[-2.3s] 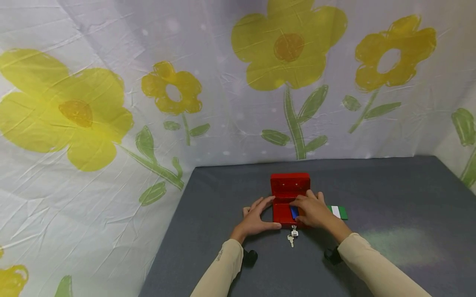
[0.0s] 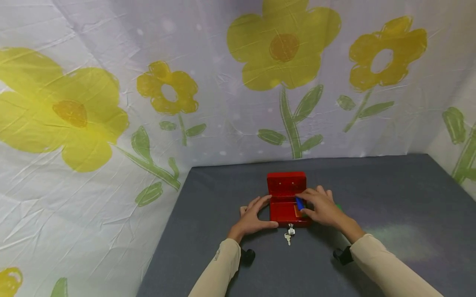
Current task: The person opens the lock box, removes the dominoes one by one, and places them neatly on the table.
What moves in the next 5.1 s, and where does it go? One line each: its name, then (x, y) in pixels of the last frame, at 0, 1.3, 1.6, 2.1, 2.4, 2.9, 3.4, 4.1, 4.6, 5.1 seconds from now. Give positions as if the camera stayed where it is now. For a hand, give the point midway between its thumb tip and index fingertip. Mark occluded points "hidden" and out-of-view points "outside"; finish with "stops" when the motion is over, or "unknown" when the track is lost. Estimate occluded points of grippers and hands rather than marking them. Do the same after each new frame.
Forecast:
blue domino: (300, 204) (310, 204) (314, 204) (320, 206) (325, 207) (334, 207) (344, 209) stops
right hand: (293, 203) (303, 202) (307, 202) (313, 203) (318, 205) (327, 205) (337, 206) (338, 209) (337, 209) (331, 202)

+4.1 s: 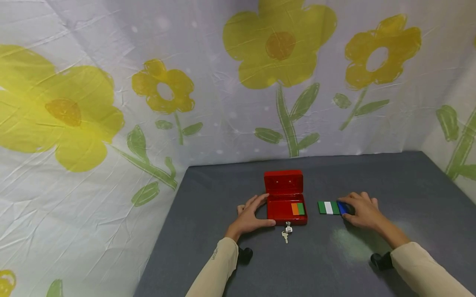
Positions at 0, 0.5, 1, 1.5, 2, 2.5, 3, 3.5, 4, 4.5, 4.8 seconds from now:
right hand: (334, 207) (333, 207) (328, 200) (317, 198) (304, 201) (293, 205) (291, 207) stops

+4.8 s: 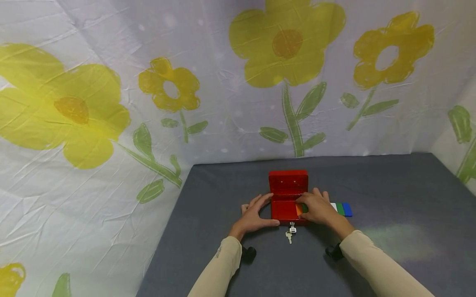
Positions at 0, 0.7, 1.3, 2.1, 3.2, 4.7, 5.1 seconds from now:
orange domino: (299, 210) (299, 209) (299, 209) (300, 208) (302, 207) (313, 204) (318, 204)
right hand: (293, 209) (292, 209) (292, 208) (292, 207) (294, 205) (305, 202) (310, 203)

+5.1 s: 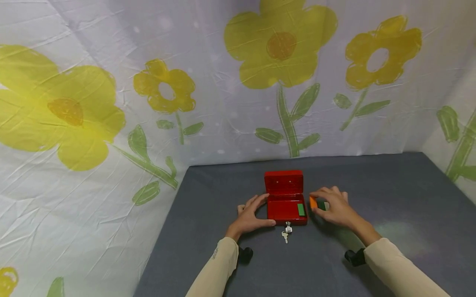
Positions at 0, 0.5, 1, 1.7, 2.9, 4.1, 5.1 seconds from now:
orange domino: (313, 203) (319, 205) (322, 205) (331, 205) (352, 208) stops
right hand: (305, 202) (311, 203) (314, 203) (323, 204) (342, 205) (340, 208) (336, 204)

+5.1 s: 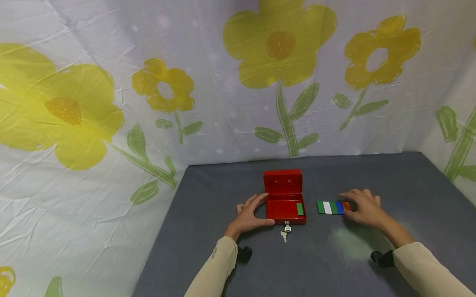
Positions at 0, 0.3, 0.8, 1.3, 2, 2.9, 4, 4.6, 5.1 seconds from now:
right hand: (335, 204) (329, 202) (317, 202) (308, 203) (300, 206) (291, 208) (287, 206) stops

